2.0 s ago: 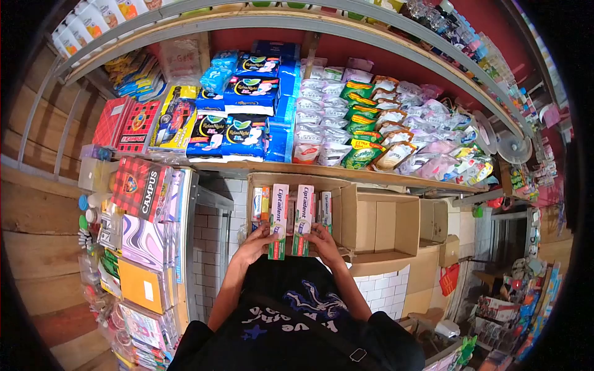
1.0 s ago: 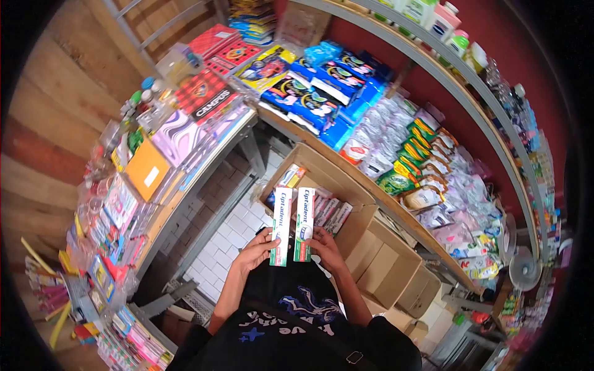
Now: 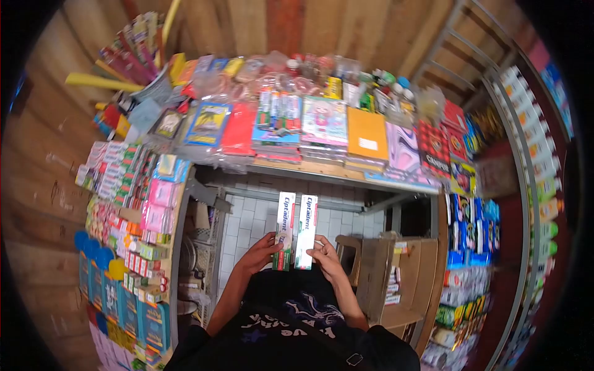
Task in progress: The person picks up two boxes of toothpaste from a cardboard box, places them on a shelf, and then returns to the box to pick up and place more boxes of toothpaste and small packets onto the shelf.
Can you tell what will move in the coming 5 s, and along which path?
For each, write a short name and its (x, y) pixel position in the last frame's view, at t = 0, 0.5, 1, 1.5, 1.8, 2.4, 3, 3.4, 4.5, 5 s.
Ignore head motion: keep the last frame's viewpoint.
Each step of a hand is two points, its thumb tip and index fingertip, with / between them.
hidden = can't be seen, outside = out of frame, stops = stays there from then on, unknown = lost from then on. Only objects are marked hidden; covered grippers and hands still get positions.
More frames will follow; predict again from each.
white and green Ciptadent toothpaste box: (284, 231) (226, 215) (187, 215) (156, 213) (149, 207) (143, 199) (139, 199) (138, 203) (139, 200) (135, 192)
white and green Ciptadent toothpaste box: (305, 232) (237, 204) (191, 190) (152, 189) (147, 184) (135, 178) (126, 175) (120, 173) stops
left hand: (281, 243)/(283, 235) (220, 224)/(222, 217) (181, 216)/(179, 211) (148, 214)/(145, 208) (139, 208)/(138, 202) (132, 198)/(131, 195) (129, 197)/(125, 196) (129, 201)/(126, 201) (128, 199)/(128, 198) (126, 195)/(128, 192)
right hand: (308, 252)/(309, 239) (245, 219)/(240, 206) (197, 193)/(191, 187) (154, 189)/(150, 186) (147, 185)/(143, 181) (146, 189)/(126, 172) (137, 181)/(122, 170) (132, 176)/(119, 170) (126, 190)/(113, 183) (136, 197)/(117, 186)

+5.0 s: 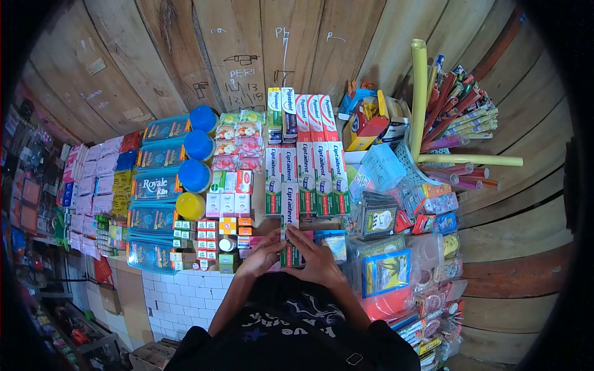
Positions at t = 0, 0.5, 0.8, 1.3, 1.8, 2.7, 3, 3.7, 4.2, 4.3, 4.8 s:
white and green Ciptadent toothpaste box: (291, 224) (289, 206) (289, 190) (290, 179) (289, 179) (291, 183) (291, 183) (291, 183) (291, 183) (291, 183) hidden
left hand: (282, 240)/(288, 227) (280, 241)/(283, 223) (277, 241)/(279, 222) (277, 237)/(279, 218) (274, 241)/(279, 223) (272, 301)/(273, 296) (269, 301)/(264, 295) (277, 314)/(270, 308) (251, 314)/(247, 306) (250, 310)/(249, 302) (252, 320)/(252, 315)
right hand: (286, 270)/(291, 231) (292, 248)/(292, 219) (288, 233)/(289, 210) (286, 221)/(288, 199) (285, 220)/(288, 199) (278, 295)/(289, 300) (291, 303)/(299, 309) (272, 342)/(274, 347) (239, 339)/(238, 340) (231, 336)/(230, 336) (218, 349)/(215, 347)

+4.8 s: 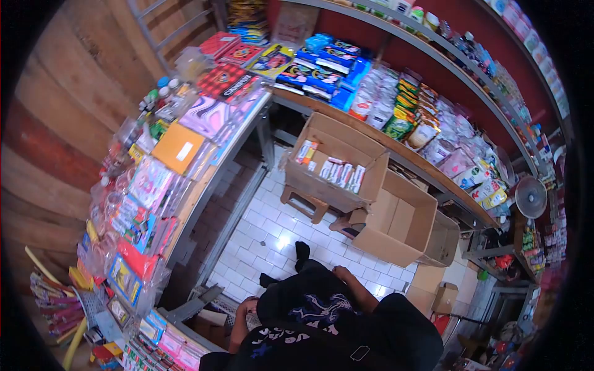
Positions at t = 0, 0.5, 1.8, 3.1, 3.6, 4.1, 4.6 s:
white and green Ciptadent toothpaste box: (356, 179) (356, 179) (358, 177) (352, 180) (356, 166) (350, 155) (345, 149)
left hand: (262, 299)/(262, 299) (278, 255)/(277, 256) (305, 184)/(299, 187) (325, 172)/(322, 178) (339, 158)/(339, 161) (347, 157)/(347, 156) (343, 153)/(342, 152)
right hand: (328, 274)/(332, 274) (333, 232)/(335, 231) (352, 185)/(360, 184) (348, 180)/(351, 184) (351, 170)/(353, 171) (346, 166)/(349, 160) (353, 169)/(349, 170)

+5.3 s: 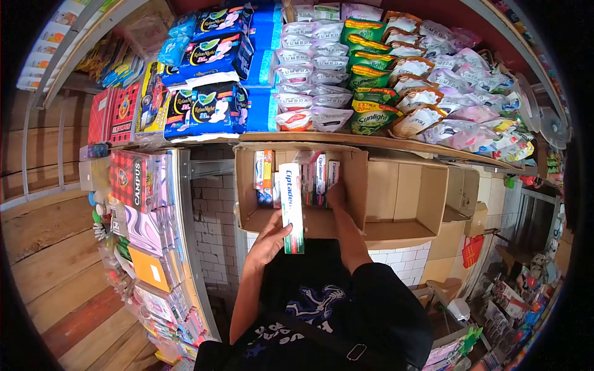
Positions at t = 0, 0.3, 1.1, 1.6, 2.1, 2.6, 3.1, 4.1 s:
white and green Ciptadent toothpaste box: (292, 208) (294, 209) (289, 213) (284, 212) (282, 207) (276, 211) (280, 231) (250, 337)
white and green Ciptadent toothpaste box: (333, 180) (333, 180) (329, 181) (326, 188) (310, 210) (302, 218) (303, 233) (246, 337)
left hand: (291, 227)/(291, 210) (293, 229)/(293, 211) (287, 233)/(290, 216) (279, 231)/(286, 214) (276, 226)/(281, 209) (269, 229)/(274, 208) (280, 250)/(280, 229) (259, 346)/(253, 334)
right hand: (330, 189)/(336, 183) (330, 193)/(339, 184) (320, 192)/(330, 189) (324, 198)/(327, 196) (310, 224)/(314, 211) (302, 232)/(308, 217) (309, 247)/(311, 230) (263, 334)/(255, 323)

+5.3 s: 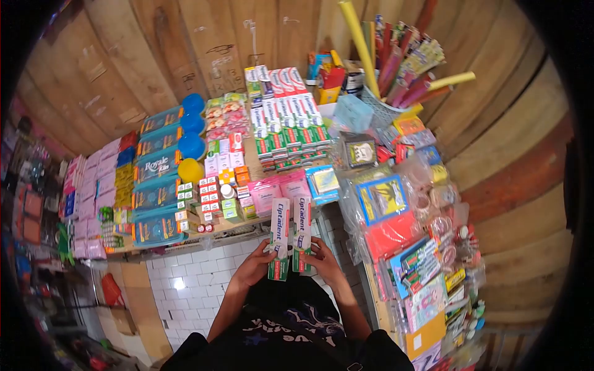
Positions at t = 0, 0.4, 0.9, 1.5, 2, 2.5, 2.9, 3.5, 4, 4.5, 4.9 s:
white and green Ciptadent toothpaste box: (279, 238) (259, 217) (251, 192) (251, 180) (246, 171) (245, 167) (246, 163) (250, 167) (301, 169) (328, 158) (326, 150)
white and green Ciptadent toothpaste box: (302, 235) (277, 198) (267, 171) (262, 154) (259, 135) (258, 126) stops
left hand: (274, 253)/(277, 240) (256, 229)/(255, 214) (245, 195)/(249, 186) (243, 181)/(248, 171) (239, 171)/(240, 162) (239, 168)/(239, 158) (242, 165)/(242, 154) (246, 170)/(245, 159) (299, 171)/(297, 159) (329, 161)/(325, 156) (325, 157)/(325, 152)
right hand: (301, 256)/(304, 239) (282, 218)/(281, 202) (269, 188)/(270, 174) (268, 189)/(266, 158) (268, 168)/(264, 143) (269, 152)/(262, 131) (270, 151)/(261, 129) (268, 156)/(264, 138) (309, 177)/(311, 146) (334, 182)/(334, 148) (332, 171)/(333, 145)

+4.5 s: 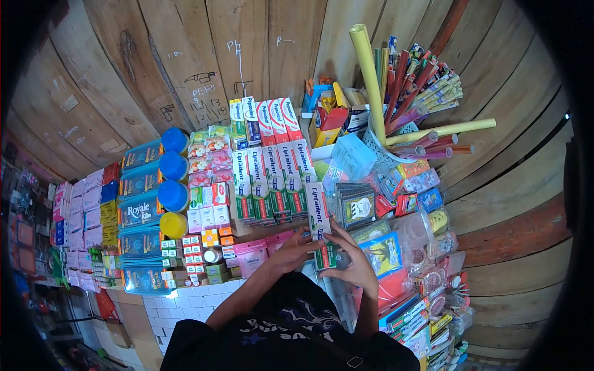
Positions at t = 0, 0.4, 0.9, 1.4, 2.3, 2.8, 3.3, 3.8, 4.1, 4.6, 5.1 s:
white and green Ciptadent toothpaste box: (320, 226) (318, 214) (317, 204) (312, 183) (309, 172) (307, 171) (307, 171) (307, 171) (307, 171) hidden hidden
left hand: (320, 242)/(317, 229) (317, 235)/(317, 223) (314, 227)/(318, 217) (311, 226)/(318, 220) (307, 229)/(317, 222) (299, 286)/(308, 279) (278, 292)/(284, 284) (265, 304)/(257, 304) (268, 314)/(259, 311) (270, 346)/(263, 337) (277, 369)/(274, 362)
right hand: (323, 274)/(327, 235) (322, 257)/(326, 225) (321, 250)/(323, 208) (322, 222)/(320, 189) (312, 209)/(316, 177) (291, 257)/(291, 244) (276, 292)/(285, 291) (296, 307)/(293, 314) (276, 335)/(276, 339) (258, 357)/(254, 357) (237, 362)/(232, 359)

